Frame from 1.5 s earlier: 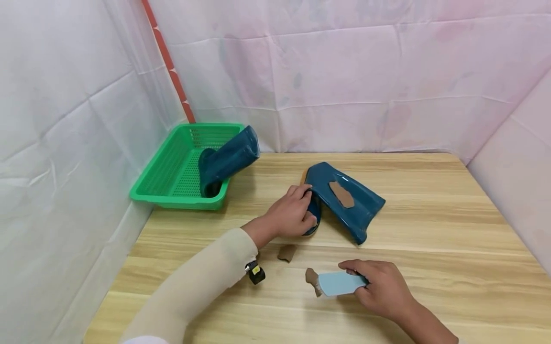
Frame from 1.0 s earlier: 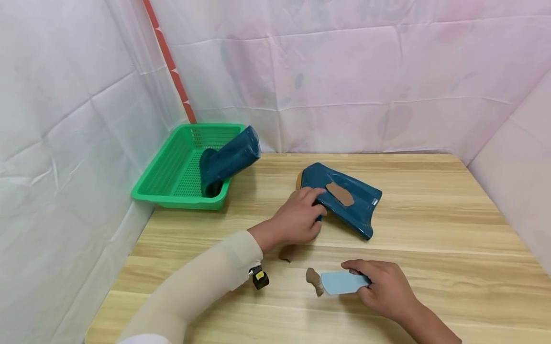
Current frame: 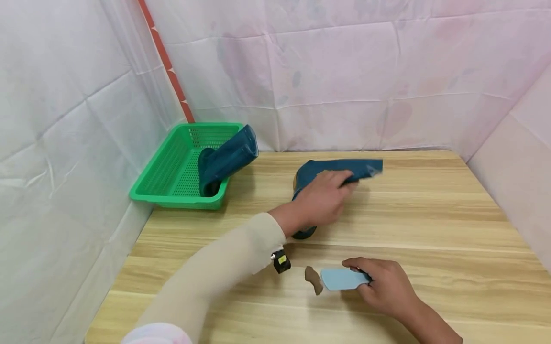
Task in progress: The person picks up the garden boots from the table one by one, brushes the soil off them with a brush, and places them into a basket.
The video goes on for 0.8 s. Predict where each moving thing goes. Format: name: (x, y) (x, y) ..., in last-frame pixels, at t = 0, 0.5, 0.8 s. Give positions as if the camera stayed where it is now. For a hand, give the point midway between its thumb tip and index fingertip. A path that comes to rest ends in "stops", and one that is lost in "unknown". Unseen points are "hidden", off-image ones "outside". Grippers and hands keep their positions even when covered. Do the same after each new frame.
light blue brush: (352, 278) (343, 267) hidden
flat oval brown soil piece: (332, 179) (326, 161) hidden
left hand: (358, 191) (321, 155) unknown
right hand: (362, 276) (353, 269) unknown

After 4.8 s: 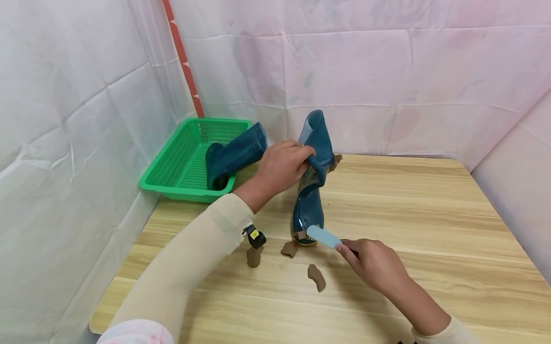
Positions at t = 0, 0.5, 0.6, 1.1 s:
light blue brush: (332, 241) (343, 260) (344, 262) hidden
long curled brown soil piece: (302, 236) (316, 247) (315, 249) (316, 254)
right hand: (343, 247) (352, 266) (354, 268) unknown

